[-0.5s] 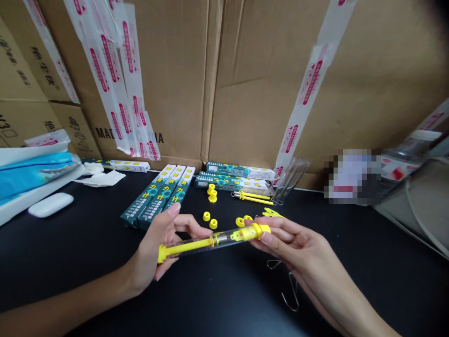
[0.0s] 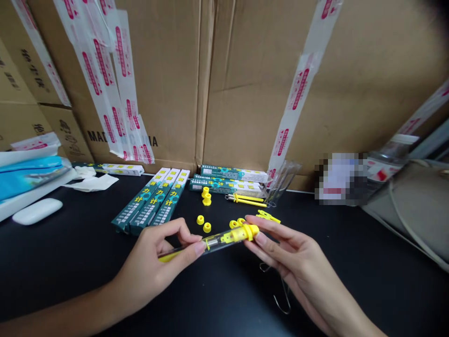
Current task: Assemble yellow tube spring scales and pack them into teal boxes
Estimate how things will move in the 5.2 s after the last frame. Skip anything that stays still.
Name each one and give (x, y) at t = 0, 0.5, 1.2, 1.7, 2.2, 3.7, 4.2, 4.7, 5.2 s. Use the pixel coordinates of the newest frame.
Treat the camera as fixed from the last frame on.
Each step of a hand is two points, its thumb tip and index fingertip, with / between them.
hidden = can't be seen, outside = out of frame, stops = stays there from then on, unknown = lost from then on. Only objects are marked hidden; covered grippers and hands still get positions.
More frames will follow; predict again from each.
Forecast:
yellow screw cap: (253, 231) (255, 232) (254, 226) (254, 225) (255, 226) (262, 223) (255, 226) (254, 230) (253, 231)
left hand: (206, 245)/(187, 255) (201, 252)/(185, 260) (201, 254)/(193, 259) (199, 249)/(195, 257) (197, 250)/(195, 256) (201, 242)/(189, 253) (202, 245)/(191, 256) stops
right hand: (255, 233)/(248, 217) (254, 238)/(247, 217) (252, 232)/(245, 215) (250, 232)/(249, 221) (248, 233)/(248, 218) (260, 221)/(258, 213) (256, 224)/(248, 212) (255, 227)/(247, 213) (252, 225)/(243, 226)

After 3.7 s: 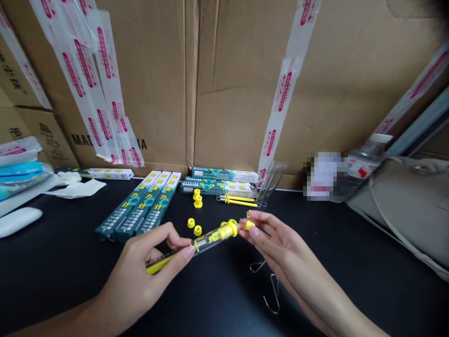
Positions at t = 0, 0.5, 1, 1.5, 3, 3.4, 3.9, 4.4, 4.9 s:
yellow tube spring scale: (191, 248) (192, 251) (193, 252) (193, 252) (191, 253) (191, 253) (192, 255) (193, 256) (193, 258)
yellow screw cap: (250, 225) (243, 228) (242, 232) (240, 233) (240, 228) (240, 229) (239, 231) stops
left hand: (189, 247)/(177, 259) (190, 250)/(179, 262) (190, 251)/(178, 262) (188, 252)/(178, 264) (185, 254)/(181, 263) (184, 255)/(180, 263) (186, 254)/(182, 262) (187, 256)/(183, 264) (187, 257)/(184, 267)
right hand: (247, 223)/(247, 214) (243, 226)/(236, 214) (242, 230)/(236, 215) (238, 227)/(232, 228) (239, 235)/(237, 224) (238, 236)/(237, 235) (237, 238)/(236, 237) (233, 237)/(229, 223) (234, 241)/(234, 240)

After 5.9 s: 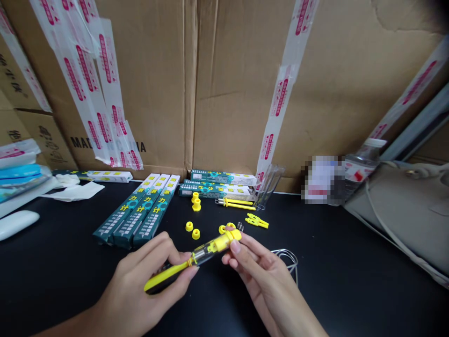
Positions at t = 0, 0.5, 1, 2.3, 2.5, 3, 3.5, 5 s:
right hand: (232, 241)/(227, 230) (234, 243)/(230, 223) (232, 246)/(231, 224) (234, 247)/(245, 250) (235, 247)/(233, 227) (236, 247)/(234, 227) (234, 249)/(236, 248) (236, 244)/(230, 229)

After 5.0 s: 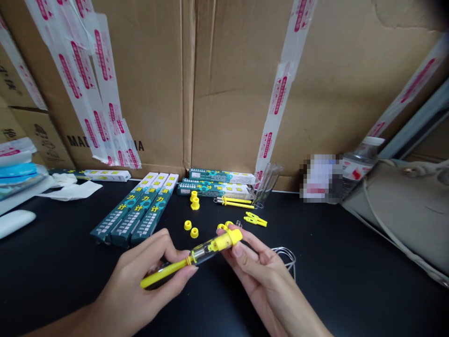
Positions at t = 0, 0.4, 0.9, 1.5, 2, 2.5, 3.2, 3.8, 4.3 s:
yellow screw cap: (236, 236) (235, 235) (236, 236) (238, 232) (236, 232) (236, 237) (233, 238) (235, 244) (230, 255)
left hand: (184, 261)/(173, 274) (186, 258)/(173, 271) (184, 260)/(175, 272) (190, 263)/(194, 250) (192, 260)/(200, 244) (190, 262)/(200, 247) (186, 263)/(199, 252) (191, 263)/(198, 254) (175, 256)/(201, 252)
right hand: (234, 243)/(228, 228) (235, 241)/(231, 224) (234, 239)/(231, 224) (237, 237)/(233, 218) (233, 235)/(228, 220) (229, 241)/(225, 228) (224, 242)/(221, 231) (265, 248)/(261, 250) (278, 253)/(274, 254)

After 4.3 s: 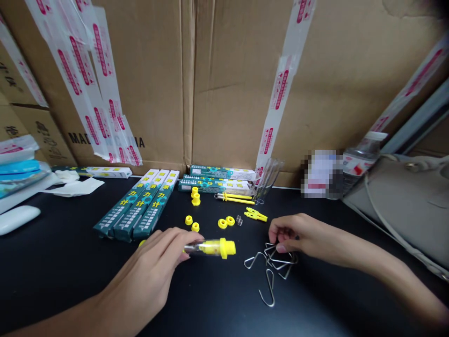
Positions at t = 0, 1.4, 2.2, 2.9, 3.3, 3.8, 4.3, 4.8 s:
yellow tube spring scale: (186, 248) (175, 258) (176, 258) (171, 267) (171, 266) stops
yellow screw cap: (231, 248) (224, 245) (224, 247) (220, 254) stops
U-shaped wire handle: (279, 253) (235, 249) (235, 250) (221, 265) (219, 260) (221, 256) stops
left hand: (176, 250)/(202, 245) (208, 252)/(216, 243) (211, 258)/(215, 243) (202, 261)/(204, 263) (207, 261)/(203, 269) (215, 257)/(212, 263) (204, 257)/(215, 261) (208, 256)/(216, 259)
right hand: (278, 247)/(274, 248) (228, 236)/(232, 245) (231, 241)/(232, 250) (223, 263)/(223, 287) (221, 250)/(229, 284) (220, 238)/(231, 272) (223, 230)/(230, 265) (221, 234)/(231, 267)

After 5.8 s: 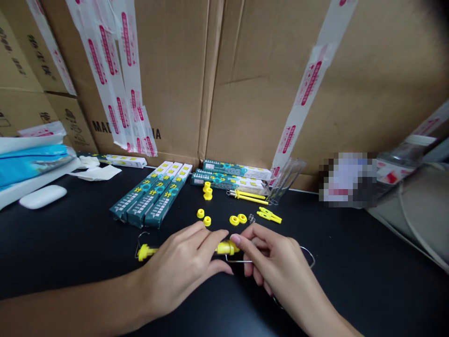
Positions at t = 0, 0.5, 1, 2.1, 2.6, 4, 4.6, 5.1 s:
yellow tube spring scale: (187, 250) (188, 256) (188, 251) (187, 254) (186, 256) (189, 253) (223, 226) (223, 219)
yellow screw cap: (235, 247) (237, 252) (237, 247) (235, 249) (237, 252) (241, 252) (269, 229) (267, 226)
U-shaped wire handle: (243, 253) (246, 256) (246, 247) (242, 250) hidden (253, 255) (278, 229) (274, 225)
left hand: (231, 265)/(227, 242) (228, 264)/(230, 250) (229, 255)/(226, 247) (229, 254)/(225, 248) (235, 262)/(223, 249) (218, 257)/(213, 257) (198, 235)/(185, 230) (179, 210)/(182, 213)
right hand: (231, 234)/(239, 254) (232, 232)/(233, 253) (244, 230)/(233, 238) (249, 254)/(227, 244) (235, 259)/(222, 230) (225, 266)/(221, 247) (267, 227)/(254, 220) (277, 222)/(263, 218)

